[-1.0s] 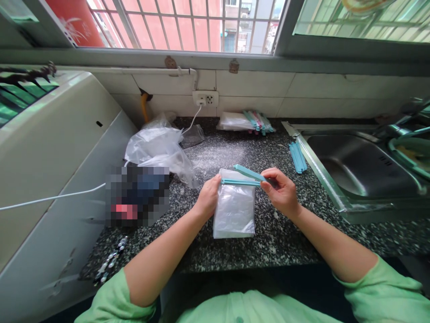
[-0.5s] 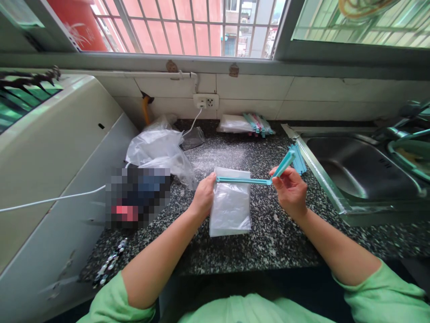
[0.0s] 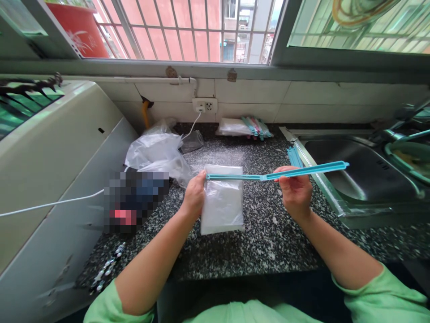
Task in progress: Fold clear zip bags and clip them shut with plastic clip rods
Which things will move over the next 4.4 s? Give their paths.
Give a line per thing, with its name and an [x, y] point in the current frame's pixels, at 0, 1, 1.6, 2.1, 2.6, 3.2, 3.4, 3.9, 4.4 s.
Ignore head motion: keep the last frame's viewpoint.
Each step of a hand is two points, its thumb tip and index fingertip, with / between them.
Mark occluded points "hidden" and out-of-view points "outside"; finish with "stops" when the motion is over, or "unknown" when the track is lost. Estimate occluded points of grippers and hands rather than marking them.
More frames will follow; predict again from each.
small folded clear bag: [222, 201] [220, 199] [221, 198] [230, 199] [230, 205] [229, 200] [229, 199] [232, 202] [233, 205]
turquoise hinged clip rod: [269, 177] [266, 181] [264, 184] [271, 176] [267, 184] [260, 184] [260, 184] [258, 186] [235, 185]
left hand: [209, 171]/[212, 178] [207, 171]/[210, 177] [207, 168]/[215, 177] [223, 183]/[223, 180] [229, 185]/[227, 186] [223, 181]/[221, 184] [223, 181]/[222, 185] [225, 183]/[223, 189] [227, 186]/[225, 190]
right hand: [280, 177]/[279, 173] [261, 184]/[263, 179] [257, 186]/[257, 185] [262, 177]/[263, 175] [258, 185]/[257, 184] [257, 187]/[256, 183] [260, 186]/[258, 185] [260, 189]/[256, 183] [258, 194]/[253, 188]

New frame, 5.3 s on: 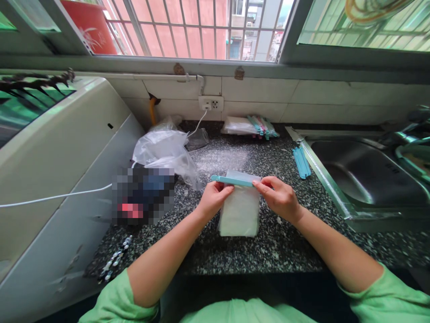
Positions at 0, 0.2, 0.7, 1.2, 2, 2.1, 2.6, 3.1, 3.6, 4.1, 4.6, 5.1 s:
small folded clear bag: [240, 206] [239, 206] [237, 224] [233, 226] [237, 216] [244, 209] [253, 203] [243, 220] [240, 198] [236, 204] [246, 158] [252, 119]
turquoise hinged clip rod: [235, 181] [236, 181] [248, 199] [245, 200] [252, 193] [256, 187] [258, 178] [246, 192] [237, 177] [236, 181] [253, 146] [265, 118]
left hand: [238, 187]/[234, 189] [236, 183]/[234, 187] [242, 189]/[237, 195] [243, 191]/[232, 197] [244, 194]/[238, 200] [246, 200]/[238, 208] [246, 205]/[239, 210] [246, 191]/[241, 192] [231, 178]/[230, 179] [232, 179]/[230, 183] [231, 157]/[231, 156] [246, 138]/[241, 126]
right hand: [263, 187]/[251, 183] [264, 186]/[251, 182] [253, 197]/[250, 186] [247, 206]/[255, 209] [252, 198]/[258, 202] [256, 193]/[260, 197] [262, 184]/[263, 188] [250, 196]/[252, 193] [248, 197]/[250, 198] [254, 188]/[254, 184] [261, 159]/[264, 160] [262, 131]/[263, 135]

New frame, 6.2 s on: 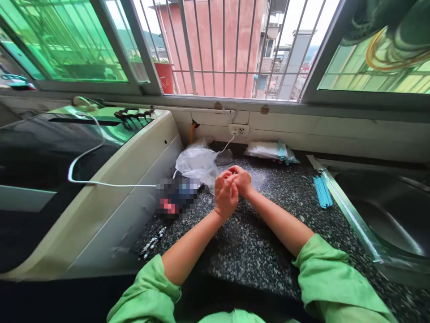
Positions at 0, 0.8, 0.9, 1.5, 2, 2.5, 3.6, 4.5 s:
large clear zip bag: [200, 166] [225, 157] [242, 161] [275, 205] [265, 224] [266, 230] [269, 227] [265, 241]
left hand: [234, 185]/[237, 175] [229, 183]/[222, 170] [226, 183]/[222, 170] [256, 212]/[263, 211] [250, 234]/[256, 235] [247, 236]/[254, 237] [207, 250]/[213, 251] [240, 195]/[235, 200]
right hand: [227, 172]/[228, 174] [259, 159]/[256, 161] [274, 170]/[270, 171] [297, 268]/[290, 258] [278, 216]/[283, 224] [271, 227]/[277, 237] [315, 220]/[317, 227] [313, 226]/[316, 235]

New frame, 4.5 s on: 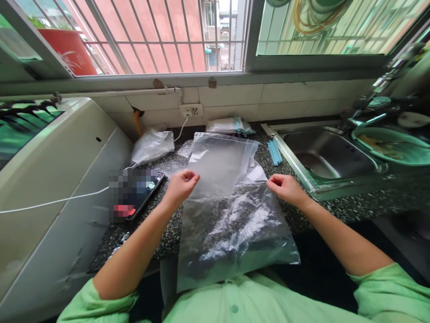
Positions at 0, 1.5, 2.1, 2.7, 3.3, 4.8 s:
left hand: [200, 175]/[197, 181] [192, 180]/[190, 185] [193, 181]/[190, 187] [190, 178]/[189, 180] [169, 249]/[176, 242] [179, 258]/[187, 256]
right hand: [266, 182]/[270, 189] [244, 154]/[251, 155] [246, 148]/[248, 153] [250, 147]/[250, 151] [295, 217]/[290, 218] [295, 237]/[288, 242]

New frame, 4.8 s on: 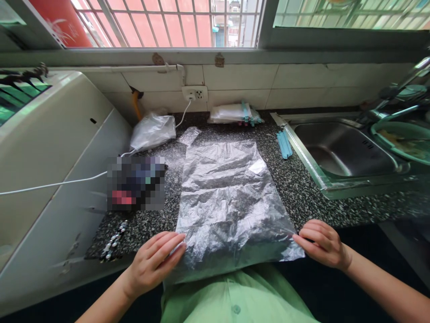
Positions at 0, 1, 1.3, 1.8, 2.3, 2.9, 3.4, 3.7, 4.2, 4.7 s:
large clear zip bag: [230, 205] [232, 225] [229, 206] [212, 179] [202, 173] [196, 164] [205, 163] [211, 171] [214, 179] [216, 193]
left hand: [178, 251]/[186, 250] [148, 265]/[167, 254] [144, 243]/[156, 237] [145, 180]/[149, 184] [137, 170]/[139, 176] [128, 154]/[126, 160] [143, 145]/[164, 149] [178, 198]/[181, 193] [178, 218]/[179, 218] [201, 250]/[206, 253]
right hand: [303, 237]/[295, 241] [327, 241]/[319, 238] [334, 215]/[323, 210] [276, 191]/[276, 187] [255, 178]/[256, 174] [247, 170]/[246, 173] [261, 176]/[263, 181] [263, 169]/[265, 175] [264, 173]/[270, 181] [263, 178]/[261, 176]

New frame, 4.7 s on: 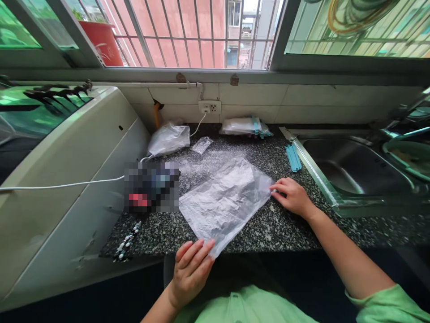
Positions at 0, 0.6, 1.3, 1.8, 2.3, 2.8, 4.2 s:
large clear zip bag: [225, 202] [235, 206] [234, 236] [245, 236] [246, 241] [238, 236] [231, 194]
left hand: [210, 258]/[215, 262] [243, 281]/[246, 272] [260, 221]/[264, 201] [215, 196]/[229, 190] [216, 232]/[224, 228] [211, 236]/[219, 232] [221, 231]/[230, 215]
right hand: [273, 189]/[270, 187] [257, 251]/[247, 249] [276, 272]/[268, 270] [300, 262]/[287, 258] [298, 253]/[290, 248] [264, 206]/[261, 210] [260, 203]/[265, 210]

